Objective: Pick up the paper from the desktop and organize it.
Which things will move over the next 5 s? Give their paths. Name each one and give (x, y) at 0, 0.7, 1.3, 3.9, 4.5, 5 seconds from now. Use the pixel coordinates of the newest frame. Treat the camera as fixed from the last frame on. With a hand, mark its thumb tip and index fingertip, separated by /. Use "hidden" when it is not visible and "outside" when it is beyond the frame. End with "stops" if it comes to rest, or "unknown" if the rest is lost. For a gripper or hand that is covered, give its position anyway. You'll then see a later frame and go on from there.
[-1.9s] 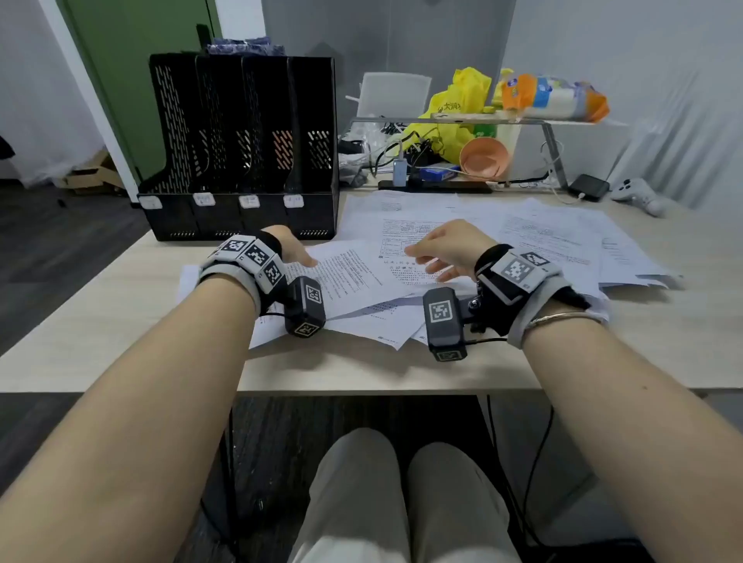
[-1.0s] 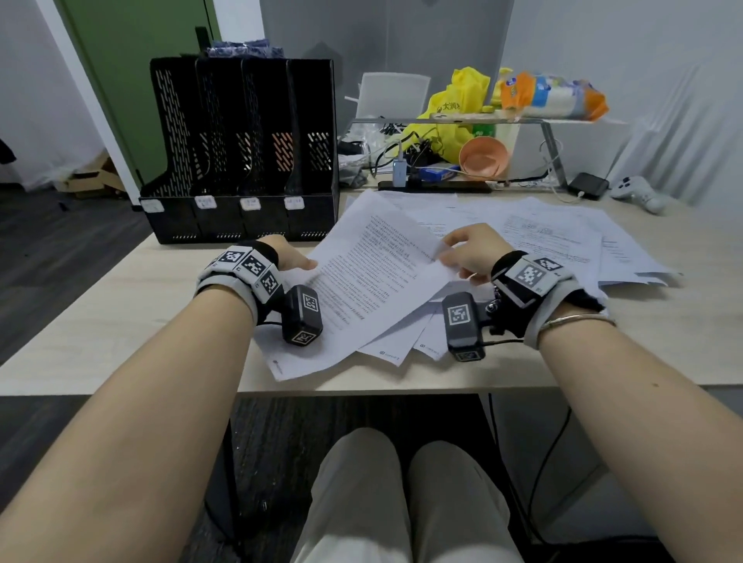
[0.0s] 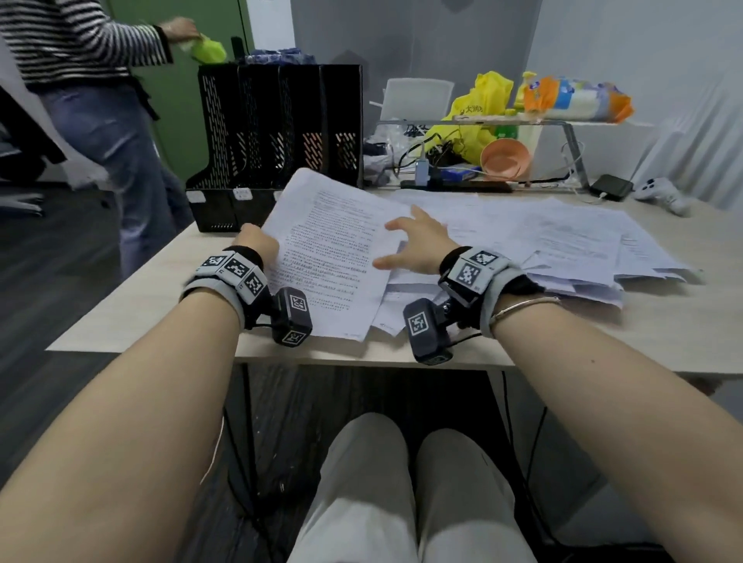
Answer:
printed paper sheet with dense text: (329, 253) (295, 274) (242, 274) (169, 285) stops
printed paper sheet with mixed text: (436, 239) (436, 239) (371, 281) (366, 297) (333, 300) (368, 298)
left hand: (262, 244)/(254, 241) (313, 286)/(276, 279) (286, 304)/(235, 295) (273, 274)/(262, 274) (326, 303)/(282, 292) (330, 271)/(300, 255)
right hand: (372, 263)/(386, 229) (322, 301)/(342, 266) (385, 305)/(398, 270) (371, 325)/(375, 298) (308, 318)/(333, 289) (437, 243)/(451, 230)

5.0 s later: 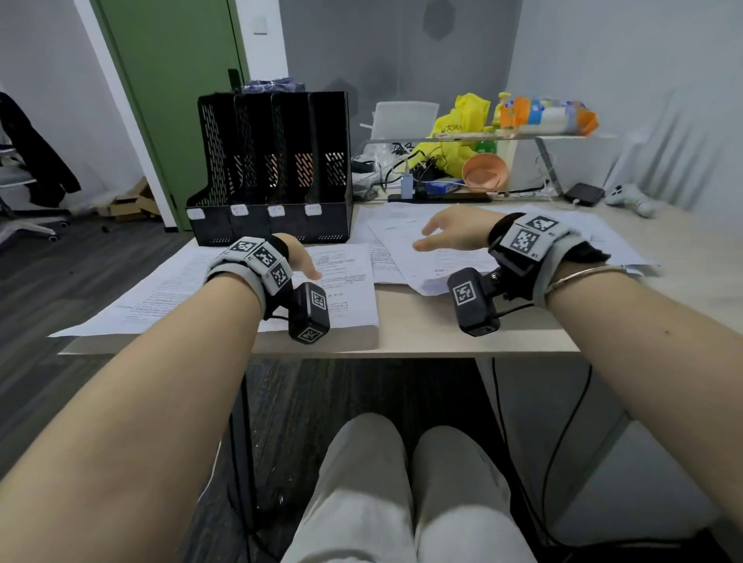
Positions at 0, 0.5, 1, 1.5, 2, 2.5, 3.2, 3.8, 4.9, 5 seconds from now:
printed paper sheet with mixed text: (435, 253) (465, 261) (492, 261) (503, 241) (447, 191) (350, 236) (314, 288) (335, 282) stops
printed paper sheet with mixed text: hidden hidden hidden hidden hidden (517, 238) (517, 238) (517, 238) (536, 251) (538, 245)
left hand: (317, 276)/(289, 263) (414, 262)/(394, 269) (439, 281)/(424, 283) (432, 258)/(431, 263) (380, 219)/(370, 211) (300, 250)/(289, 242) (286, 293)/(263, 285) (347, 261)/(323, 266) (475, 284)/(462, 281) (474, 281)/(472, 271)
right hand: (411, 246)/(425, 235) (482, 290)/(505, 264) (511, 312)/(544, 293) (540, 288)/(558, 284) (518, 218)/(511, 205) (401, 251)/(404, 248) (359, 307)/(375, 303) (422, 220)/(427, 226) (586, 278)/(588, 284) (593, 273)/(588, 278)

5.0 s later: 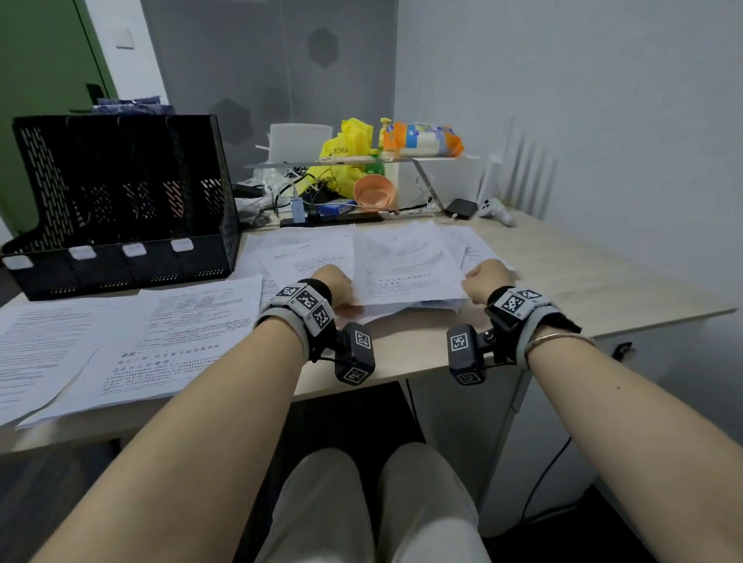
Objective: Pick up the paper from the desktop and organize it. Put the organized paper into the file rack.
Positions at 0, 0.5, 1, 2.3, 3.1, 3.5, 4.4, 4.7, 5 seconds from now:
printed paper sheet with mixed text: (406, 267) (375, 203) (269, 209) (190, 339) (179, 322) stops
printed paper sheet with dense text: hidden hidden hidden (305, 282) (334, 286) (338, 278) (195, 200) (126, 253) (58, 282)
left hand: (360, 305)/(357, 296) (316, 251)/(319, 250) (221, 254)/(218, 246) (196, 320)/(160, 323) (262, 343)/(236, 317) (256, 347)/(236, 329) (159, 291)/(134, 253) (31, 309)/(64, 284) outside
right hand: (466, 284)/(464, 289) (437, 251)/(444, 240) (352, 247)/(344, 242) (281, 267)/(300, 274) (402, 319)/(424, 306) (422, 287)/(422, 292) (290, 239)/(283, 233) (198, 275)/(202, 244) (125, 300)/(128, 293)

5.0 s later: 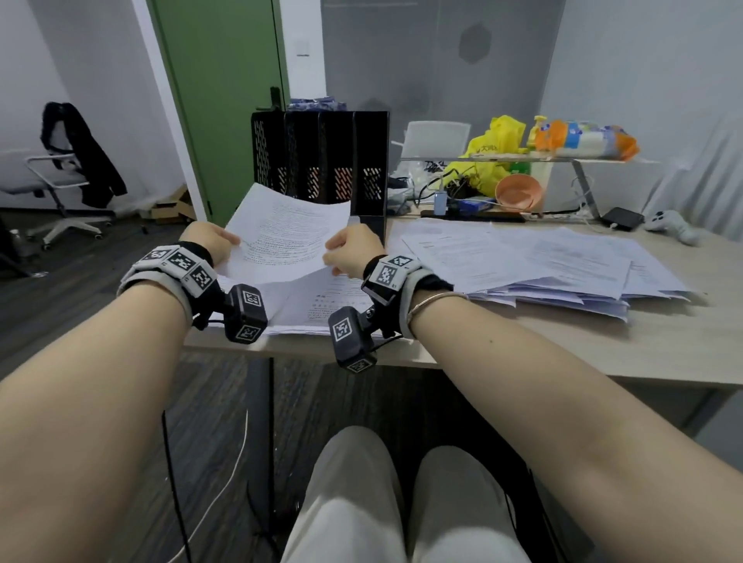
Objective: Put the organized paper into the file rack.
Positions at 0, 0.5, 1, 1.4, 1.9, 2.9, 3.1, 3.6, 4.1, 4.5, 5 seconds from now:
printed paper sheet with dense text: (284, 236) (248, 261) (240, 285) (216, 281) stops
printed paper sheet with light text: (464, 255) (464, 255) (464, 255) (464, 255) (464, 255) (503, 255) (526, 243) (639, 222) (732, 242) outside outside
left hand: (220, 254)/(236, 246) (183, 280)/(173, 289) (189, 301)/(169, 296) (251, 268)/(225, 260) (366, 231)/(352, 237) (464, 274)/(445, 270) (475, 270)/(471, 264) (555, 242)/(576, 243) (637, 258)/(616, 250) (620, 303)/(598, 295) (624, 310)/(594, 301)
right hand: (329, 257)/(329, 252) (265, 296)/(283, 297) (256, 315)/(279, 321) (269, 298)/(293, 303) (402, 241)/(403, 249) (548, 288)/(558, 281) (574, 264)/(571, 256) (662, 255)/(656, 219) (733, 277)/(715, 280) outside outside

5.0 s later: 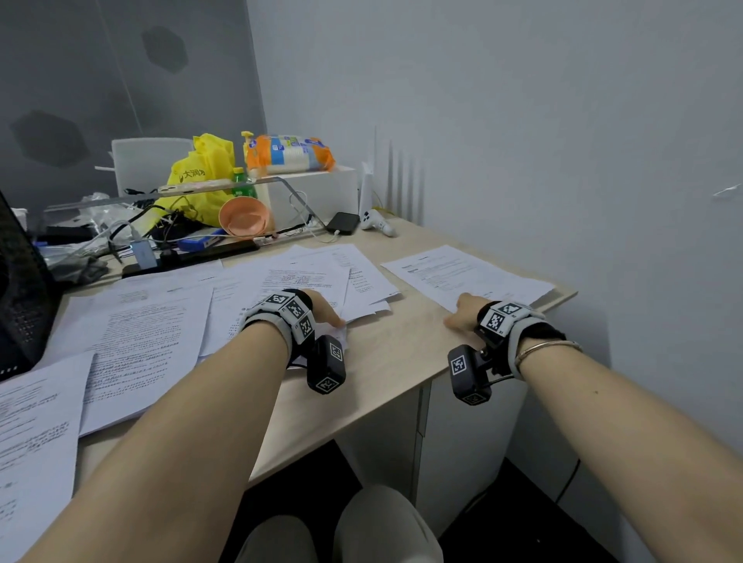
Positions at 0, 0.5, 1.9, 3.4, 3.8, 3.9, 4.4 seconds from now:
printed paper sheet with light text: (464, 279) (465, 274) (352, 327) stops
printed paper sheet with mixed text: (304, 279) (304, 279) (310, 235) (33, 322) outside outside outside
left hand: (347, 329)/(323, 328) (316, 301)/(296, 296) (252, 310)/(226, 317) outside unknown
right hand: (442, 318)/(461, 310) (456, 304)/(466, 285) (381, 261)/(375, 258) (153, 317)/(143, 311) (63, 413)/(69, 400) (46, 440)/(54, 428) (12, 437)/(79, 433)

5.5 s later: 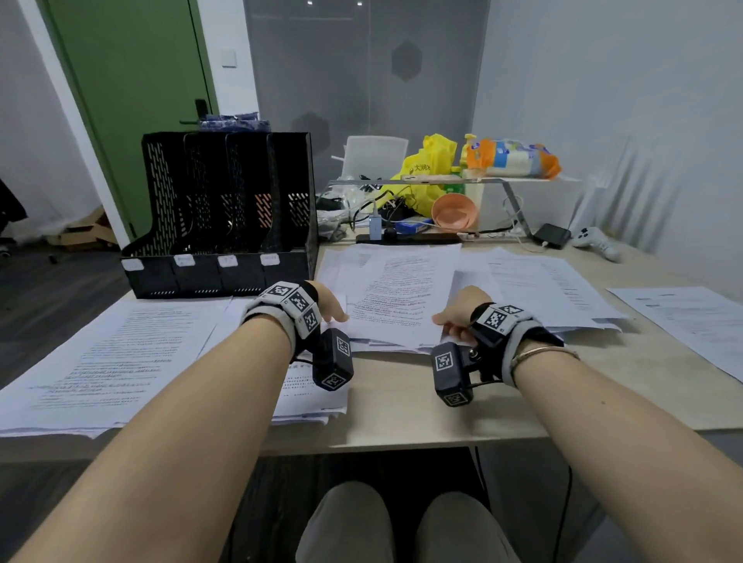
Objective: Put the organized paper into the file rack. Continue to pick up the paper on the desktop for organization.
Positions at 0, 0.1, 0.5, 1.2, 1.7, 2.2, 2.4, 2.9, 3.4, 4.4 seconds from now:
printed paper sheet with dense text: (401, 293) (407, 288) (452, 217) (386, 199) (347, 225) (279, 225) (239, 231) (192, 283) (129, 334) (119, 366)
left hand: (343, 311)/(323, 316) (341, 311)/(321, 317) (334, 295)/(329, 302) (312, 259)/(313, 256) (274, 281)/(278, 265) (207, 298)/(211, 288) (145, 298)/(171, 279) (105, 327)/(119, 324) (8, 359)/(2, 368) (134, 404)/(123, 420)
right hand: (435, 321)/(446, 327) (449, 313)/(455, 319) (499, 250)/(495, 257) (445, 239)/(444, 241) (416, 257)/(407, 249) (347, 266)/(352, 243) (314, 262)/(306, 237) (256, 300)/(244, 286) (161, 375)/(170, 366) (191, 385)/(197, 381)

